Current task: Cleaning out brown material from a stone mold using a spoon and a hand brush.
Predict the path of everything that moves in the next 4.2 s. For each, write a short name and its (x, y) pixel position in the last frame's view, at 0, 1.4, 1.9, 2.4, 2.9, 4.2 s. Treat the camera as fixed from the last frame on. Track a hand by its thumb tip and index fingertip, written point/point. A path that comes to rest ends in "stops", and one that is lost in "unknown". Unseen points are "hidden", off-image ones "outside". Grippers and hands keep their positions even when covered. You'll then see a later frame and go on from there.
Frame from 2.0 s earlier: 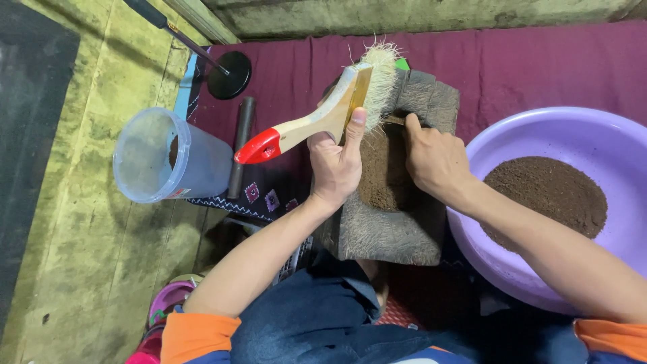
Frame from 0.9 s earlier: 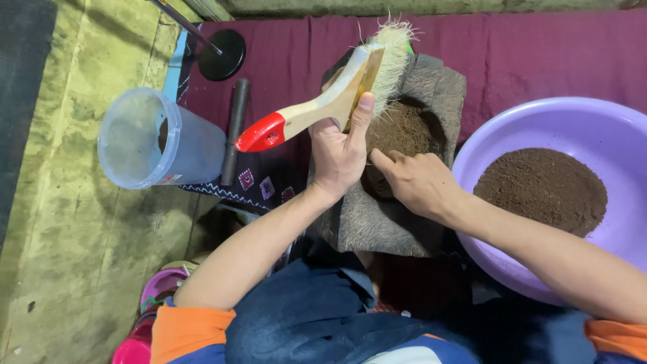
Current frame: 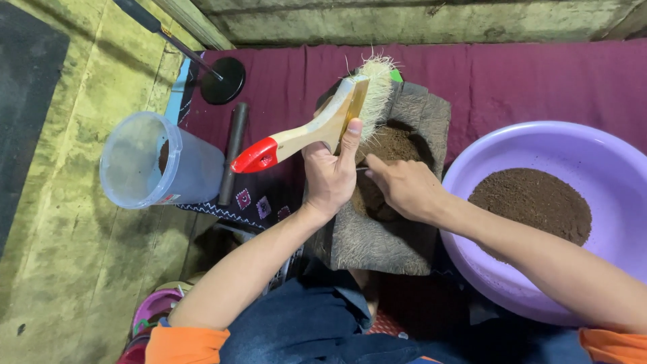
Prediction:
metal spoon: (363, 169) (380, 210) (368, 155) (378, 203) (366, 183) (377, 198)
left hand: (363, 126)/(354, 107) (362, 123)/(354, 104) (362, 126)/(354, 108) (363, 128)/(354, 109) (353, 129)/(359, 124) (354, 126)/(355, 119)
right hand: (379, 173)/(374, 171) (408, 198)/(391, 192) (372, 170)/(380, 167) (410, 195)/(394, 188) (393, 187)/(381, 183) (410, 189)/(391, 182)

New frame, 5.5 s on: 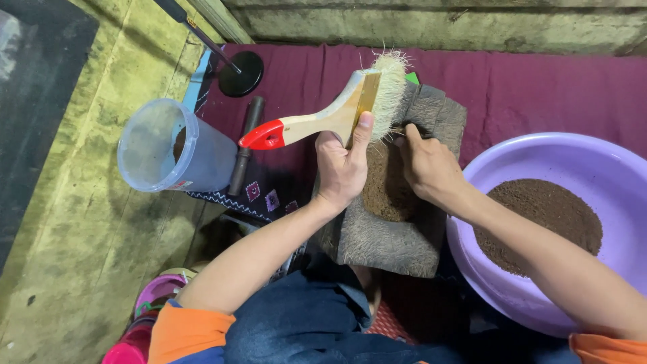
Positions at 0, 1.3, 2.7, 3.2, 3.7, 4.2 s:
wooden brush with red-tipped handle: (340, 111) (346, 118) (351, 117) (350, 117) stops
metal spoon: (398, 132) (382, 209) (377, 176) (395, 147) (392, 187) (384, 170)
left hand: (368, 121)/(373, 131) (377, 123)/(379, 119) (376, 124)/(376, 115) (377, 126)/(375, 111) (371, 125)/(377, 120) (375, 125)/(378, 116)
right hand: (400, 147)/(410, 148) (413, 206)/(399, 196) (392, 192)/(391, 185) (394, 157)/(405, 157) (405, 194)/(416, 193) (392, 179)/(396, 170)

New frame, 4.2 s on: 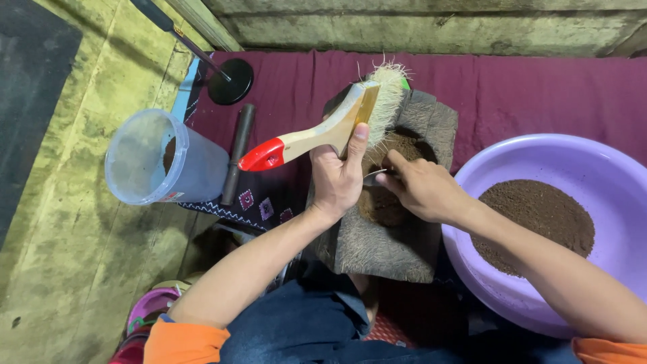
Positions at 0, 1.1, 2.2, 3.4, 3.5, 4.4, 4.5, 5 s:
metal spoon: (377, 173) (394, 145) (378, 193) (397, 147) (385, 157) (376, 196) (381, 199) (381, 180)
left hand: (366, 129)/(369, 120) (367, 131)/(368, 141) (369, 126)/(368, 143) (370, 129)/(368, 143) (370, 128)/(368, 144) (368, 131)/(375, 142) (366, 134)/(373, 129) (367, 131)/(374, 127)
right hand: (385, 181)/(389, 172) (405, 159)/(405, 155) (400, 203)/(396, 201) (409, 172)/(409, 158) (400, 177)/(398, 165) (405, 195)/(388, 191) (415, 194)/(388, 187) (395, 181)/(379, 179)

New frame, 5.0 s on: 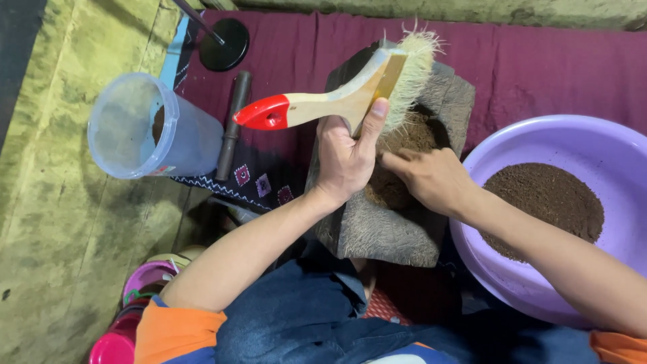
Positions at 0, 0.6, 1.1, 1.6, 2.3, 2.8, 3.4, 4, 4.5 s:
wooden brush with red-tipped handle: (356, 96) (356, 94) (355, 95) (355, 92) (342, 93) (345, 94) (346, 96) stops
metal spoon: (387, 161) (388, 137) (386, 182) (390, 166) (397, 144) (404, 137) (395, 155) (392, 151) (380, 169)
left hand: (382, 107)/(387, 103) (384, 106)/(381, 110) (386, 103)/(383, 112) (389, 103)/(386, 109) (360, 104)/(372, 103) (363, 104)/(373, 106) (367, 107)/(376, 117) (369, 107)/(373, 111) (371, 109)/(375, 124)
right hand: (402, 162)/(386, 160) (400, 141)/(397, 138) (424, 168)/(408, 166) (392, 161)/(385, 163) (397, 148)/(401, 150) (410, 145)/(416, 143) (406, 166)/(410, 161) (409, 161)/(414, 160) (412, 169)/(402, 167)

